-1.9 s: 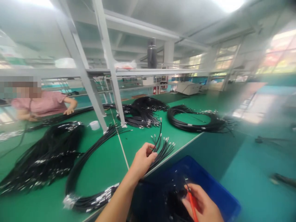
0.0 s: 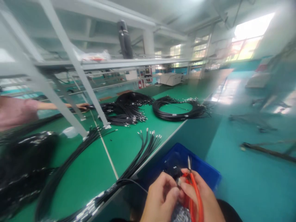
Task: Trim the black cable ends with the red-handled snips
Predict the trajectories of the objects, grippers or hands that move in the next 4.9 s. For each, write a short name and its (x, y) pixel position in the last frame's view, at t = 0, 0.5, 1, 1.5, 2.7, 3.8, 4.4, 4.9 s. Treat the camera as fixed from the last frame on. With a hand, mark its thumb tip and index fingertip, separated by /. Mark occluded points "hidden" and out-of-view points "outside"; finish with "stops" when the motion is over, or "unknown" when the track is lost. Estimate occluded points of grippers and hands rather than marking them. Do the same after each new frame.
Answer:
red-handled snips: (193, 183) (191, 182) (190, 181) (189, 180) (182, 185) (184, 198) (186, 199) (186, 209)
black cable: (131, 181) (130, 182) (131, 179) (133, 177) (133, 178) (135, 175) stops
left hand: (179, 187)/(178, 192) (177, 182)/(177, 189) (168, 177)/(170, 177) (175, 185)/(176, 187) (173, 181)/(172, 188) (172, 177)/(172, 178) (173, 178)/(173, 180) (171, 177)/(173, 176)
right hand: (179, 177)/(182, 170) (176, 185)/(179, 173) (181, 177)/(182, 169) (179, 173)/(179, 167) (180, 179)/(179, 170) (169, 192)/(170, 193) (172, 197)/(173, 196) (175, 214)/(177, 206)

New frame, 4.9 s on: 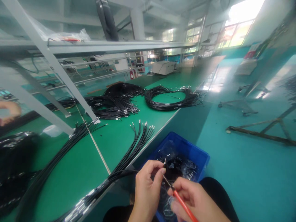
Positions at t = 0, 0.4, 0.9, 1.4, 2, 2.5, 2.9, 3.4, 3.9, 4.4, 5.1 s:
red-handled snips: (179, 199) (191, 176) (188, 177) (186, 189) (184, 192) (185, 178) (190, 172) (195, 174) (188, 174) (185, 175) (183, 172)
black cable: (127, 171) (129, 172) (129, 172) (122, 174) (123, 174) (142, 167) (142, 167) hidden hidden hidden hidden
black cable: hidden hidden hidden hidden hidden hidden (142, 151) (128, 175) (131, 173) (126, 172) (127, 172)
left hand: (163, 169)/(166, 168) (169, 174)/(172, 179) (170, 175)/(171, 181) (165, 171)/(164, 176) (165, 171)/(164, 174) (132, 157)/(135, 160) (147, 153)/(147, 148) (173, 176)/(173, 181) (175, 175)/(174, 175) (169, 171)/(167, 174) (165, 176)/(168, 179)
right hand: (168, 205)/(170, 197) (175, 172)/(181, 162) (171, 171)/(177, 162) (182, 194)/(173, 189) (173, 201)/(173, 192) (174, 180)/(173, 171) (175, 169)/(178, 161) (178, 167)/(182, 157) (176, 167)/(179, 161) (173, 168)/(173, 162) (173, 164)/(171, 159)

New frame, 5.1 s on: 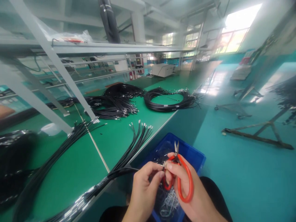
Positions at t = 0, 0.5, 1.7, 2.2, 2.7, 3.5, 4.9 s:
red-handled snips: (179, 168) (182, 169) (173, 184) (177, 182) (174, 182) (186, 171) (181, 181)
left hand: (162, 173)/(165, 176) (163, 171)/(162, 176) (161, 167)/(162, 170) (159, 165)/(160, 166) (161, 168)/(162, 169) (167, 172)/(169, 178) (161, 168)/(159, 173)
right hand: (170, 161)/(169, 157) (169, 163)/(174, 155) (159, 181)/(158, 180) (167, 179)/(164, 180) (163, 180)/(162, 182) (174, 164)/(177, 158) (175, 184)/(167, 181)

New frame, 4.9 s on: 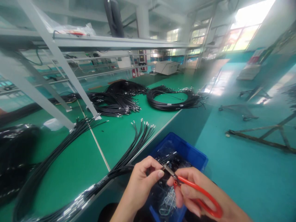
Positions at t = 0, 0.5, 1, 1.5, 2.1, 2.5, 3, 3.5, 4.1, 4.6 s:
red-handled snips: (186, 186) (185, 185) (187, 190) (183, 186) (184, 188) (182, 187) (185, 182) (179, 172) (175, 174) (174, 169)
black cable: (125, 166) (126, 165) (124, 167) (124, 166) (123, 167) (123, 167) (121, 168) stops
left hand: (165, 170)/(162, 175) (163, 170)/(161, 176) (161, 171)/(159, 176) (161, 172)/(160, 177) (162, 172)/(159, 176) (163, 171)/(160, 175) (157, 168)/(159, 173) (162, 174)/(163, 183) (154, 168)/(154, 176) (160, 170)/(158, 179)
right hand: (179, 189)/(170, 184) (173, 189)/(170, 186) (179, 199)/(172, 192) (177, 191)/(169, 188) (175, 193)/(169, 191) (174, 189)/(168, 189) (174, 186)/(172, 178) (164, 170)/(168, 158) (164, 175)/(164, 163) (159, 165)/(166, 155)

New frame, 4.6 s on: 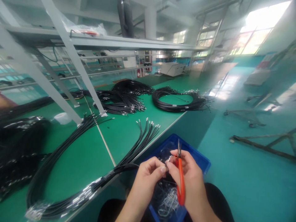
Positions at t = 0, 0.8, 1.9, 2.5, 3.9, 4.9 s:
red-handled snips: (180, 167) (185, 178) (176, 182) (179, 184) (177, 182) (154, 165)
tied bundle of black cables: (36, 211) (36, 211) (36, 211) (36, 211) (36, 211) (26, 220)
left hand: (167, 167)/(165, 176) (156, 163)/(157, 169) (158, 166)/(158, 172) (158, 166)/(158, 172) (157, 167)/(157, 174) (126, 159)/(126, 162)
right hand: (166, 163)/(172, 154) (174, 185)/(168, 173) (167, 184)/(163, 185) (175, 184)/(167, 188) (172, 187)/(164, 188) (152, 165)/(150, 159)

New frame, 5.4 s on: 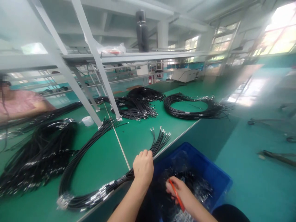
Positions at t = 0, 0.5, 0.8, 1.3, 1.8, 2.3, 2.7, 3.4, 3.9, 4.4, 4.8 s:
red-handled snips: (176, 192) (215, 163) (210, 174) (212, 175) (208, 175) (205, 177) (199, 176) (196, 177) (198, 177) stops
black cable: hidden (151, 153) (155, 149) (145, 170) (146, 170) (145, 170) (145, 171) (142, 169) stops
tied bundle of black cables: (65, 201) (63, 201) (70, 195) stops
left hand: (152, 158)/(152, 159) (149, 156)/(148, 157) (157, 151)/(157, 149) (188, 176)/(188, 179) (189, 181)/(189, 185) (189, 182)/(185, 187) (186, 180)/(182, 184) (178, 166)/(178, 175) (178, 167)/(180, 174) (181, 173)/(180, 180) (183, 172)/(181, 174)
right hand: (166, 181)/(167, 185) (206, 153)/(204, 149) (195, 165)/(199, 159) (196, 168)/(200, 158) (193, 168)/(197, 159) (190, 168)/(194, 161) (190, 169)/(190, 163) (184, 169)/(187, 163) (185, 171)/(187, 163) (184, 172)/(185, 165) (186, 172)/(187, 163)

